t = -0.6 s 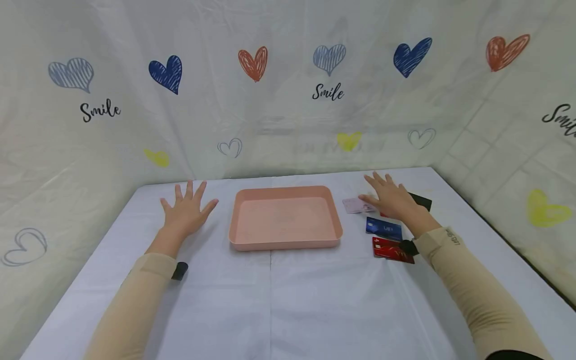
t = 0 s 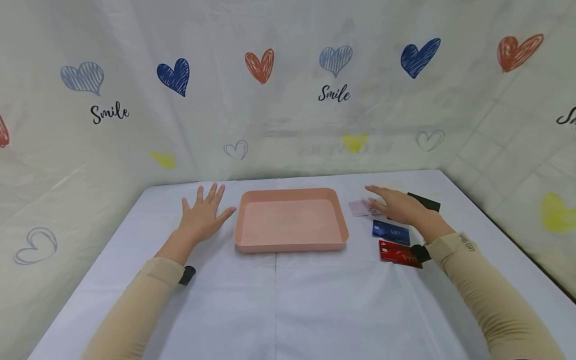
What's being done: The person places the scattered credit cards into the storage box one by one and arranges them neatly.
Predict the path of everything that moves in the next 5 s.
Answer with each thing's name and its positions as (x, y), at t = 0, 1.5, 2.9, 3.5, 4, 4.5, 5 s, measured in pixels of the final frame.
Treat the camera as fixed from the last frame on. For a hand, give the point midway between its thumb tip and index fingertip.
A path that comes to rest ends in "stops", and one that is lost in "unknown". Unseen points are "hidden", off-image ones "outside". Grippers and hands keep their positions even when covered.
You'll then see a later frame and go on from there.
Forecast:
pale lilac card: (362, 208) (362, 207) (365, 207) (367, 205) (370, 199) (370, 193) (361, 192)
right hand: (376, 198) (377, 207) (380, 208) (384, 206) (386, 201) (385, 195) (374, 195)

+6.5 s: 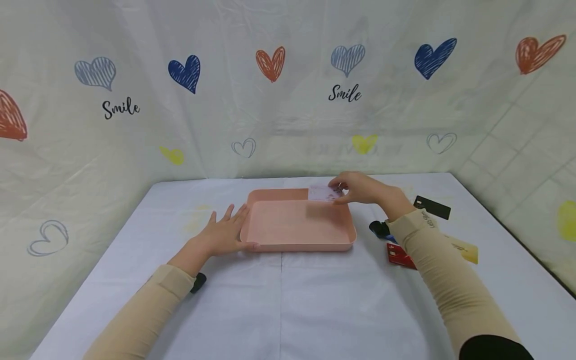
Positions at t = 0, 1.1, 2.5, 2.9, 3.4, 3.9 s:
pale lilac card: (324, 194) (301, 195) (278, 205) (274, 207) (271, 207) (269, 208)
right hand: (340, 196) (315, 197) (291, 206) (289, 212) (285, 209) (282, 210)

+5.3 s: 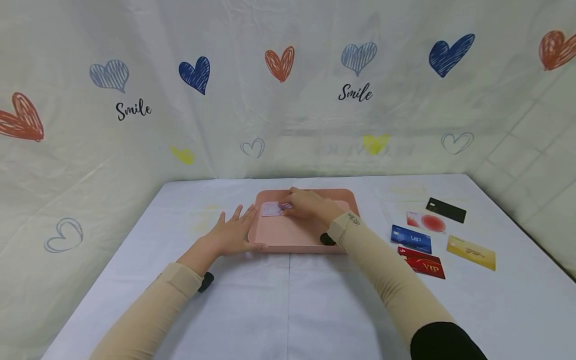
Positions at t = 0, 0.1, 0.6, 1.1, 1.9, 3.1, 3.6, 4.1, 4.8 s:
right hand: (288, 209) (290, 207) (294, 202) (307, 202) (331, 204) (390, 216) (408, 227) (421, 238) (424, 241)

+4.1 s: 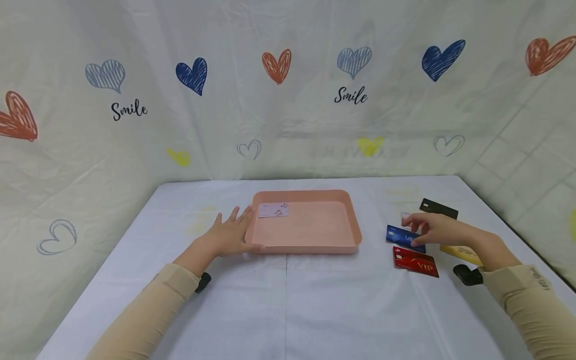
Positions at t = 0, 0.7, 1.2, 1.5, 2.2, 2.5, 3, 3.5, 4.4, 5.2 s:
blue VIP card: (406, 238) (408, 237) (407, 236) (406, 235) (405, 226) (402, 220) (390, 210) (377, 203) (350, 198) (330, 201)
right hand: (415, 237) (418, 241) (419, 242) (419, 242) (416, 232) (413, 227) (401, 216) (388, 209) (360, 202) (337, 205)

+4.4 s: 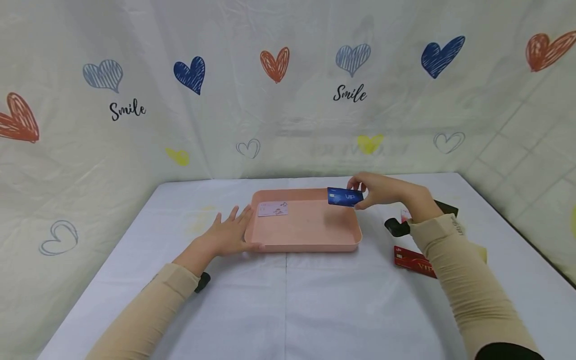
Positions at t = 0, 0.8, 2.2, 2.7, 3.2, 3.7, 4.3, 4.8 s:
blue VIP card: (346, 197) (322, 202) (291, 213) (285, 214) (279, 217) (276, 222) stops
right hand: (360, 200) (336, 204) (305, 215) (299, 217) (292, 220) (291, 226) (286, 226) (286, 226)

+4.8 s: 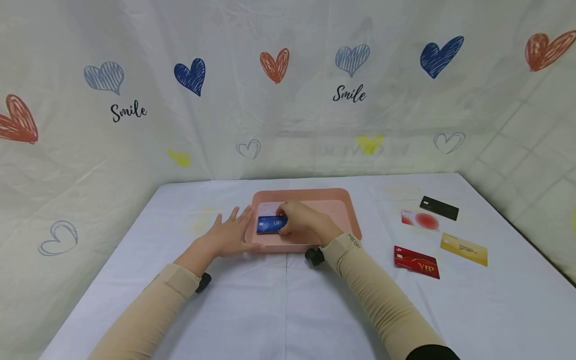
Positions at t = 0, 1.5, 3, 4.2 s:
right hand: (286, 226) (284, 226) (290, 216) (348, 220)

